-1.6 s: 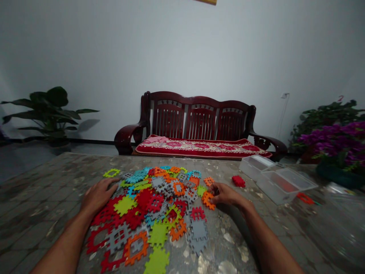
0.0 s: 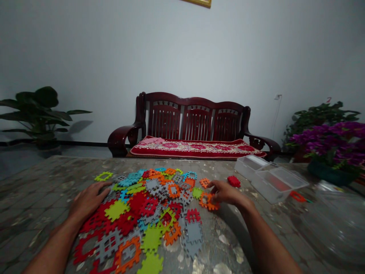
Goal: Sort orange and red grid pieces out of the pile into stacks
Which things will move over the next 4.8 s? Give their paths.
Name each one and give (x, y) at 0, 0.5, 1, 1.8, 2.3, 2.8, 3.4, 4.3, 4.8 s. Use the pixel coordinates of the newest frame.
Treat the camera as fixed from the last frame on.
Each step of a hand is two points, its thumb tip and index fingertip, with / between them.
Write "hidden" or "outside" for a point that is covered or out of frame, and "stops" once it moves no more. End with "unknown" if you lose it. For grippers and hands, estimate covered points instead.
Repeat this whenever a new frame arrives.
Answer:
orange toothed frame piece: (213, 203) (217, 178) (215, 178) (216, 180) stops
orange toothed frame piece: (206, 200) (206, 200) (206, 200) (206, 200) (206, 200) (206, 200) (206, 201) (216, 191) (217, 190)
right hand: (214, 201)/(207, 190) (221, 181)/(218, 175) (220, 183)/(214, 181) (218, 183)/(216, 178) (230, 181)/(238, 173) (235, 181)/(240, 179) (207, 206)/(207, 197) (215, 191)/(217, 186) (215, 193)/(217, 190)

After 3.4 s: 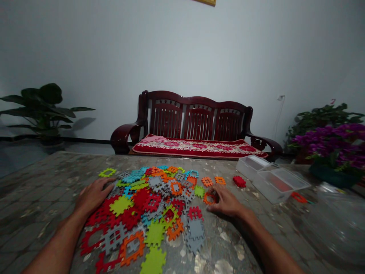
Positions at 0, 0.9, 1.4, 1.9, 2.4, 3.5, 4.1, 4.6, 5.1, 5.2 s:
orange toothed frame piece: (209, 199) (218, 189) (219, 188) (222, 182) (221, 180) (223, 180) (223, 180) (223, 180) hidden hidden
orange toothed frame piece: (176, 189) (176, 189) (176, 189) (176, 189) (176, 189) (176, 189) (176, 188) (200, 174) (206, 183) (205, 182)
right hand: (209, 205)/(209, 195) (217, 190)/(218, 185) (217, 192)/(219, 189) (222, 186)/(223, 180) (220, 182)/(220, 174) (198, 182)/(193, 183) (175, 197)/(173, 180) (203, 175)/(198, 174) (208, 186)/(205, 175) (208, 188)/(205, 176)

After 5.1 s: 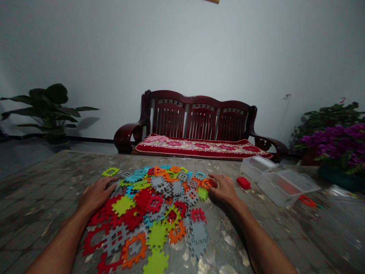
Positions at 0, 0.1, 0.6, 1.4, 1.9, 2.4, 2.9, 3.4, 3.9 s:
orange toothed frame piece: (209, 183) (208, 183) (224, 174) (226, 179) stops
orange toothed frame piece: hidden hidden hidden hidden hidden (187, 187) (188, 189) (188, 189) (196, 189)
right hand: (211, 187)/(208, 176) (211, 189)/(208, 176) (224, 176)/(228, 169) (224, 182)/(231, 177) (212, 181)/(211, 176) (201, 192)/(197, 181) (195, 198)/(191, 178) (195, 195)/(188, 182) (204, 190)/(195, 182)

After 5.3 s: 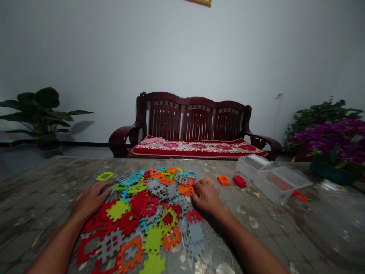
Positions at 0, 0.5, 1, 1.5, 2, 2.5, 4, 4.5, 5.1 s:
orange toothed frame piece: (193, 185) (209, 177) (223, 178) (222, 178) (224, 179) (224, 179) hidden hidden hidden
orange toothed tile: hidden hidden hidden hidden hidden (185, 188) (215, 173) (223, 177) (223, 177)
right hand: (194, 193)/(193, 190) (208, 180)/(206, 170) (223, 180)/(224, 171) (221, 180)/(224, 176) (203, 186)/(200, 183) (187, 194)/(187, 194) (212, 177)/(214, 169) (221, 180)/(227, 174) (221, 180)/(226, 177)

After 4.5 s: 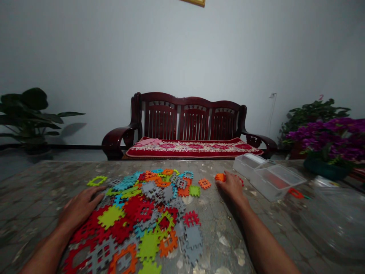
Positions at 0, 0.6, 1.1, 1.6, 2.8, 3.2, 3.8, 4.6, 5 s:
orange toothed frame piece: hidden (164, 183) (164, 183) (165, 182) (187, 184) (217, 174) (221, 176) stops
right hand: (219, 180)/(224, 174) (218, 181)/(223, 177) (185, 184)/(180, 181) (171, 184)/(166, 184) (188, 189)/(187, 180) (215, 175)/(219, 171) (219, 178)/(224, 174) (188, 190)/(185, 184) (187, 191)/(184, 186)

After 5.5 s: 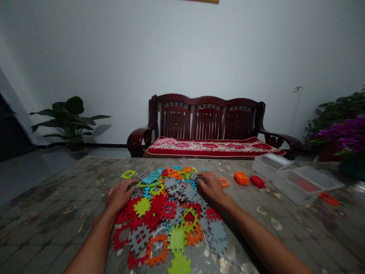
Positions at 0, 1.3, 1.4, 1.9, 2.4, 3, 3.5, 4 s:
orange toothed grid piece: hidden (222, 193) (222, 191) (232, 182) (240, 173) stops
right hand: (200, 179)/(195, 176) (221, 192)/(218, 183) (220, 195)/(218, 183) (228, 187)/(227, 176) (240, 174)/(242, 165) (246, 176)/(246, 167) (253, 181)/(261, 174) (258, 187)/(261, 185)

